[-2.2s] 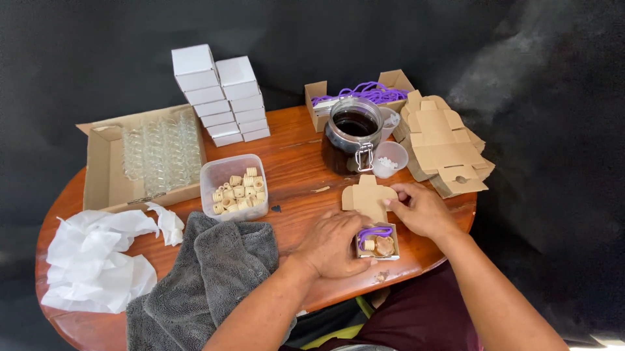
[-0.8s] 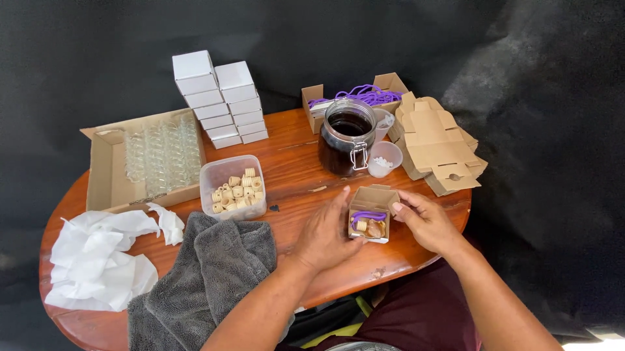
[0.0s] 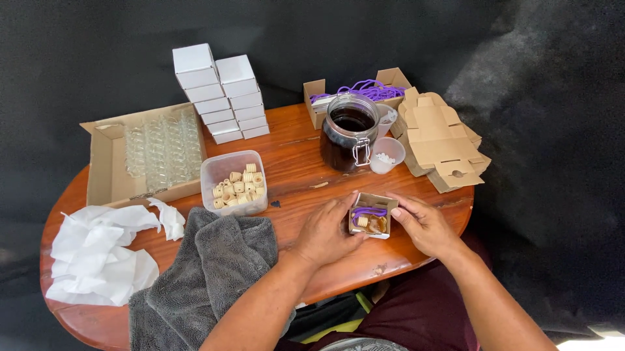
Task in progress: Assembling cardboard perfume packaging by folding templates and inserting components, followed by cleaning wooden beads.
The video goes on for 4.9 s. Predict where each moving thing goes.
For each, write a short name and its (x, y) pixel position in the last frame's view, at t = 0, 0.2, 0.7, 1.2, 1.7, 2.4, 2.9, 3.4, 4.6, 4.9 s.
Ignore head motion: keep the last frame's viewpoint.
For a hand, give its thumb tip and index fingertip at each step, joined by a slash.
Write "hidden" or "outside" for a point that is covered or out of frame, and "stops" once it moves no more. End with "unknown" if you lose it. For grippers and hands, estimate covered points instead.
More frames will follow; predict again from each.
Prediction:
small white cardboard box: (370, 217) (370, 218) (371, 218) (371, 217) (373, 212) (376, 207) stops
left hand: (360, 238)/(357, 193) (360, 238)/(357, 194) (361, 236)/(358, 194) (361, 236)/(358, 193) (362, 230)/(361, 193) (365, 225)/(366, 193) (364, 222)/(366, 192) (366, 222)/(367, 191) (366, 220)/(369, 197) (371, 219)/(372, 195)
right hand: (394, 212)/(386, 195) (395, 215)/(388, 198) (393, 217)/(387, 198) (392, 219)/(383, 200) (391, 220)/(386, 198) (395, 213)/(389, 197) (388, 219)/(387, 200) (385, 215)/(386, 199) (380, 223)/(383, 201) (386, 223)/(387, 200)

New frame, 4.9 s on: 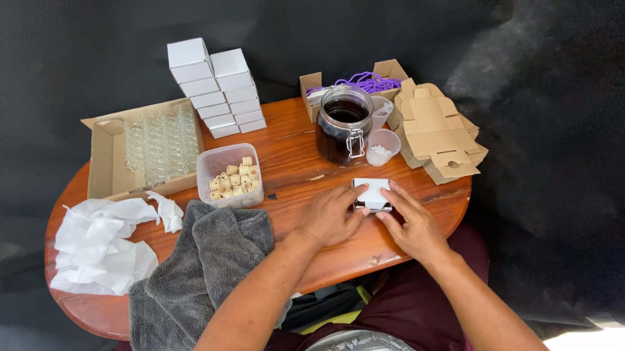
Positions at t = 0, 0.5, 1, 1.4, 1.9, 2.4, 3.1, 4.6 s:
left hand: (365, 211)/(366, 186) (368, 210)/(370, 183) (368, 208)/(371, 183) (364, 197)/(369, 184) (364, 198)/(358, 171) (364, 198)/(358, 172) (364, 198)/(358, 172) (364, 198)/(356, 177)
right hand: (380, 214)/(380, 191) (384, 209)/(383, 190) (386, 209)/(382, 191) (394, 194)/(390, 182) (393, 196)/(390, 180) (392, 195)/(390, 179) (390, 198)/(390, 180) (390, 199)/(393, 176)

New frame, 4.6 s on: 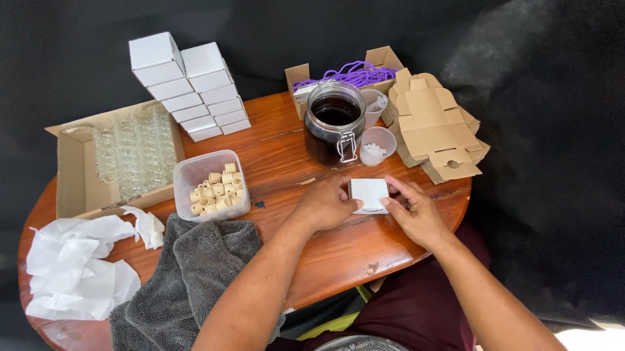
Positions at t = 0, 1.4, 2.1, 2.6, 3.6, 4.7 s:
small white cardboard box: (369, 196) (381, 203) (380, 204) (380, 202) (376, 210) (372, 210)
left hand: (359, 205)/(349, 180) (374, 207)/(377, 182) (380, 195)/(374, 177) (378, 205)/(369, 170) (375, 206)/(365, 172) (368, 203)/(351, 184)
right hand: (387, 203)/(389, 177) (375, 214)/(383, 173) (375, 229)/(374, 182) (378, 225)/(377, 179) (363, 225)/(364, 185) (382, 209)/(384, 190)

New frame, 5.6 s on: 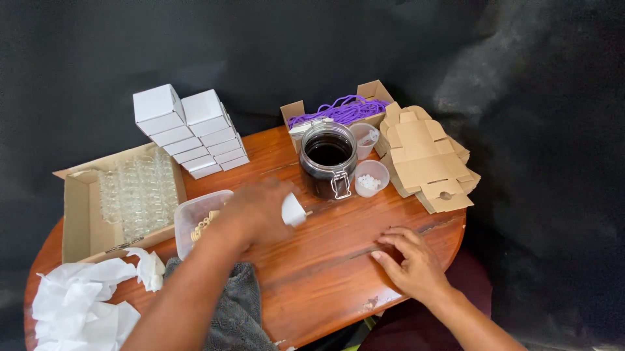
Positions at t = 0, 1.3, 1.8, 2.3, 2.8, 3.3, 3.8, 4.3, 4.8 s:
small white cardboard box: (291, 210) (260, 138) stops
small clear glass bottle: hidden hidden hidden hidden hidden hidden (107, 216) (98, 219) (195, 223)
left hand: (291, 231)/(297, 191) (266, 160)/(272, 156) (267, 160)/(272, 155) (276, 167)/(267, 173) (86, 218)/(72, 201) (102, 238)/(94, 227) (116, 219)/(102, 205) (107, 218)/(90, 221) (196, 233)/(203, 223)

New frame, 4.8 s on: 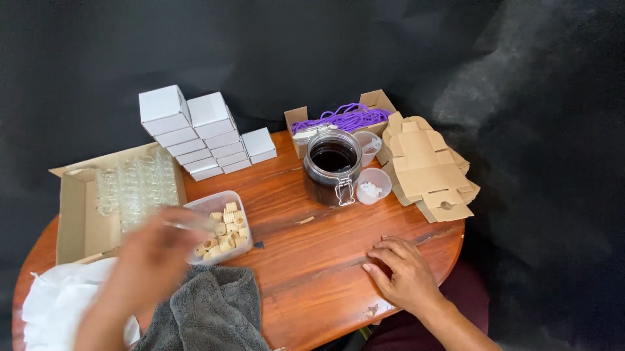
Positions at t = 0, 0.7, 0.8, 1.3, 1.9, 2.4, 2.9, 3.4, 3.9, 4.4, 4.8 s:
small clear glass bottle: (198, 226) (339, 281) (347, 272) (356, 262) (357, 259) (357, 259) (365, 256) (363, 253) hidden hidden hidden
gray microfiber towel: (204, 312) (204, 312) (204, 312) (207, 312) (280, 310) (286, 309) (296, 296) (302, 281) stops
left hand: (198, 236)/(206, 227) (345, 290)/(329, 268) (297, 284)/(289, 265) (274, 302)/(260, 298) (342, 260)/(324, 249) (307, 314)/(307, 270) (308, 250)/(314, 237) (326, 225)/(305, 193) (361, 233)/(346, 204) (358, 236)/(345, 216) (358, 246)/(345, 221)
right hand: (364, 267)/(369, 255) (343, 276)/(336, 271) (350, 269)/(342, 261) (360, 256)/(353, 247) (360, 254)/(354, 243) (358, 254)/(354, 242) (371, 251)/(365, 239) (364, 252)/(359, 243) (373, 225)/(366, 214) (363, 229)/(352, 219) (357, 236)/(349, 227)

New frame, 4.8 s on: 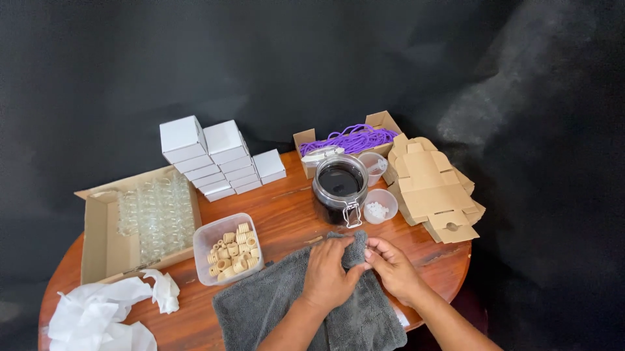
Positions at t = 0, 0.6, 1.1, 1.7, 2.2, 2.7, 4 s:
gray microfiber towel: (307, 301) (309, 311) (310, 299) (306, 290) (310, 303) (311, 309) (314, 320)
left hand: (365, 265)/(352, 241) (365, 269)/(359, 239) (366, 272)/(357, 243) (364, 269)/(356, 242) (366, 273)/(355, 242) (356, 261)/(351, 250) (359, 254)/(352, 236)
right hand: (364, 254)/(356, 245) (368, 251)/(364, 251) (369, 259)/(365, 255) (371, 261)/(368, 255) (368, 259)/(362, 253) (365, 253)/(361, 251) (369, 245)/(365, 240)

